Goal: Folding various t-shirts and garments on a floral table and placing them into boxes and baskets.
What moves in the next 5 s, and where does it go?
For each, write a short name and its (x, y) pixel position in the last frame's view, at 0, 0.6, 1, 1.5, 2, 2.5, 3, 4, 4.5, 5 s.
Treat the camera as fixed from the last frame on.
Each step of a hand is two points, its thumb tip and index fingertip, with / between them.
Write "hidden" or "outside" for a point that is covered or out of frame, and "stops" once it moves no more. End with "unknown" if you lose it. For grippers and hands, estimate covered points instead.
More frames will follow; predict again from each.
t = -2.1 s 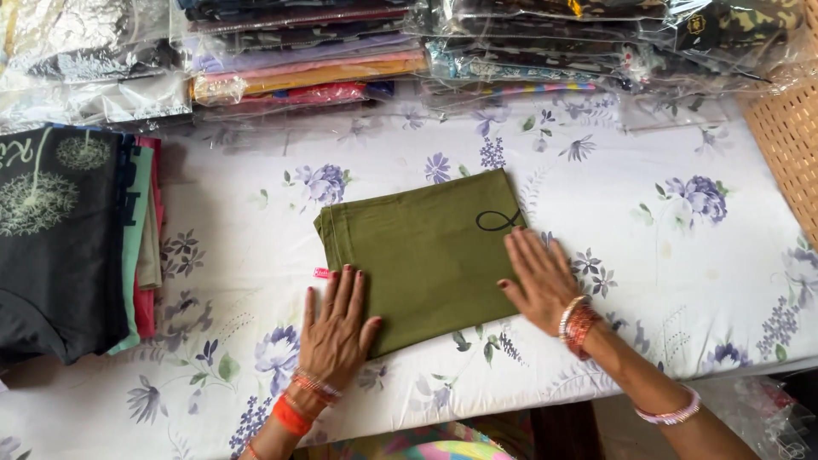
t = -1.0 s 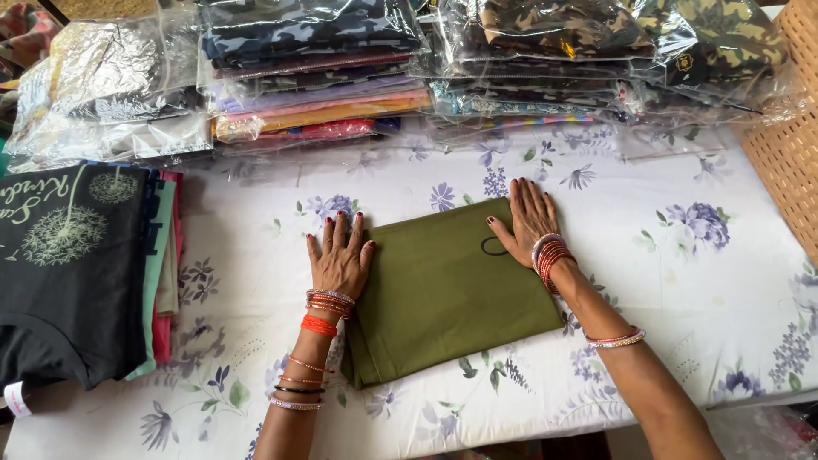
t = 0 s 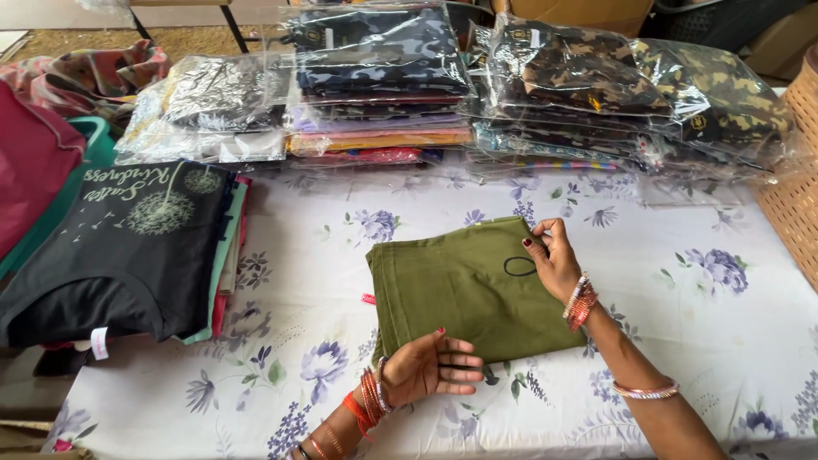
olive green T-shirt with yellow flower: (470, 294) (422, 369) (390, 306) (367, 294) (285, 306) (166, 248) (161, 250) (168, 254) (137, 247) (141, 253)
left hand: (440, 327)/(469, 349) (407, 328)/(435, 322) (347, 288)/(378, 266) (302, 300)/(337, 279) (196, 349)/(214, 317) (88, 307)/(83, 287) (19, 346)/outside outside (197, 312)/(169, 286) (208, 296)/(199, 292)
right hand: (527, 242)/(536, 232) (526, 407)/(511, 389) (496, 336)/(485, 305) (464, 245)/(428, 251) (341, 233)/(330, 218) (185, 151)/(174, 132) (151, 160)/(158, 150) (134, 160)/(130, 148) (215, 175)/(219, 166) (221, 166)/(224, 161)

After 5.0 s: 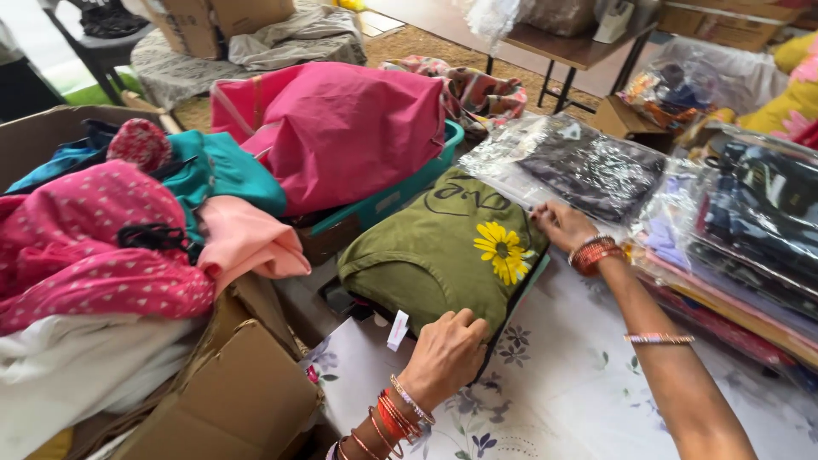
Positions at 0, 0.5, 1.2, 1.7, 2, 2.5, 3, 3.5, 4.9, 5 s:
olive green T-shirt with yellow flower: (441, 259) (446, 251) (452, 245) stops
left hand: (481, 348)/(477, 339) (480, 346)/(470, 335) (444, 239)/(409, 211) (441, 242)/(407, 217) (448, 238)/(408, 217) (432, 250)/(409, 218) (210, 319)/(193, 299) outside unknown
right hand: (535, 219)/(537, 215) (536, 214)/(547, 206) (465, 194)/(464, 178) (503, 206)/(507, 189) (540, 305)/(545, 276) outside outside outside outside outside

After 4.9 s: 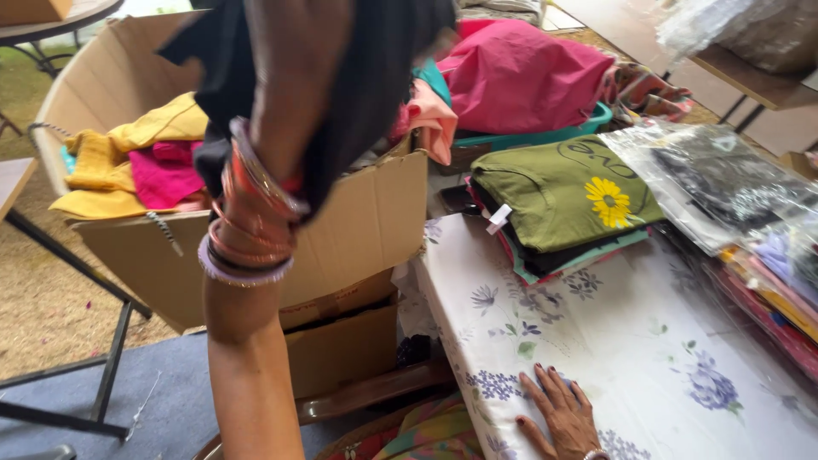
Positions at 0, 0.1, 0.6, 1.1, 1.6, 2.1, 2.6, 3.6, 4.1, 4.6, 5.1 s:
black TRAINER polo shirt: hidden (393, 174) (560, 451) outside (633, 283) outside outside outside outside outside outside
right hand: (521, 417)/(526, 376) (533, 411)/(537, 370) outside/(616, 420) outside outside/(688, 414) unknown

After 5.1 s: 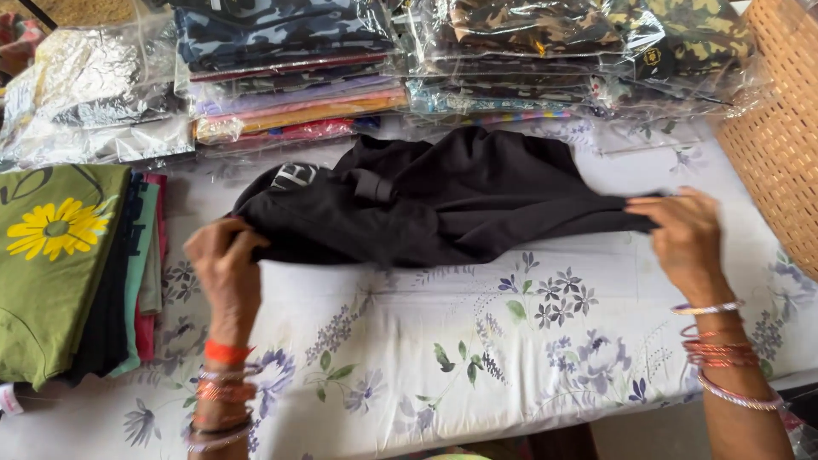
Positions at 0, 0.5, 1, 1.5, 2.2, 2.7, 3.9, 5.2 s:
black TRAINER polo shirt: (435, 202) (431, 253) (431, 245) (437, 246) (450, 321) (453, 296) (448, 314) (430, 267)
left hand: (249, 243)/(263, 244) (247, 314)/(248, 291) (349, 264)/(319, 236) (214, 378)/(210, 362) outside (312, 209)/(310, 201) (359, 252)/(370, 232) (313, 166)/(298, 133)
right hand: (660, 225)/(636, 211) (651, 284)/(636, 270) (587, 264)/(578, 238) (725, 324)/(709, 327) (739, 436)/(735, 439) (613, 193)/(614, 183) (541, 219)/(554, 194) unknown

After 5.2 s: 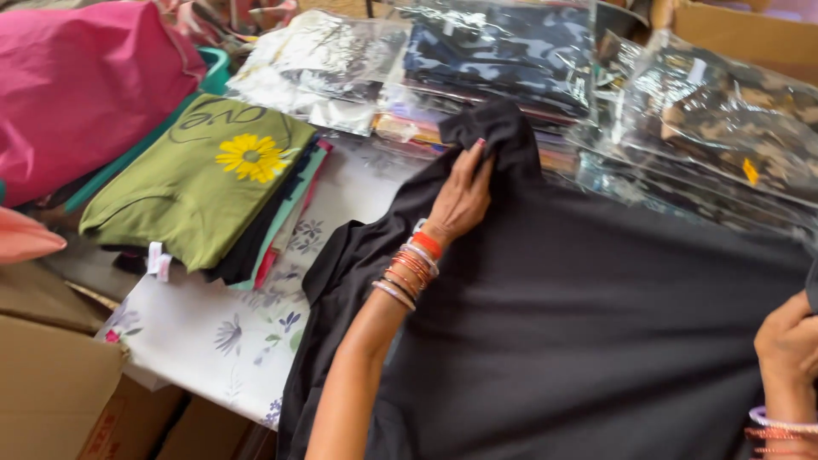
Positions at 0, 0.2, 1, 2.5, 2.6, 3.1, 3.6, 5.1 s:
black TRAINER polo shirt: (550, 326) (548, 325) (542, 334) (546, 334) (549, 332) (542, 330) (542, 343) (541, 350)
left hand: (482, 183)/(487, 150) (476, 197)/(483, 168) (420, 183)/(419, 185) (397, 188)/(384, 193) (397, 205)/(385, 199) (375, 198)/(370, 186) (343, 291)/(319, 286) (397, 382)/(408, 351)

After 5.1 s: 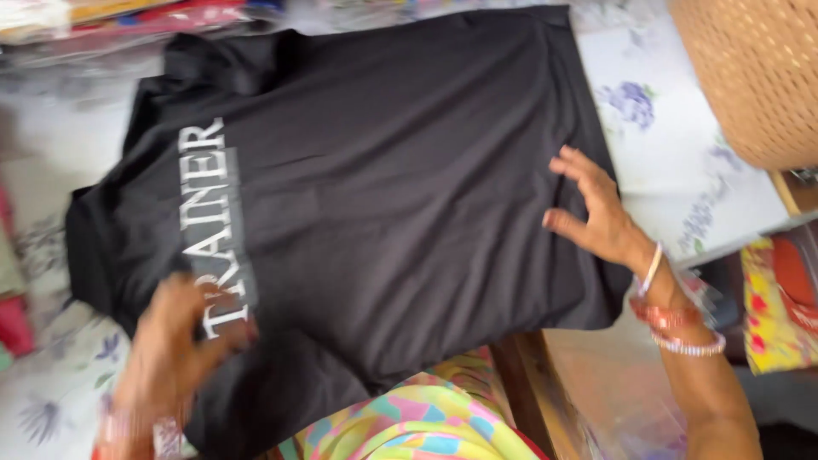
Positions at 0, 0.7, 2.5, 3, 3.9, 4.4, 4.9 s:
black TRAINER polo shirt: (364, 211) (371, 213) (398, 223) (421, 210) (409, 216) (419, 213) (376, 217)
left hand: (244, 341)/(232, 306) (257, 432)/(259, 416) unknown
right hand: (548, 208)/(561, 157) (643, 308)/(625, 292) (675, 295)/(685, 283) (627, 282)/(605, 265) (638, 281)/(607, 256) (638, 278)/(636, 238) (503, 240)/(507, 213)

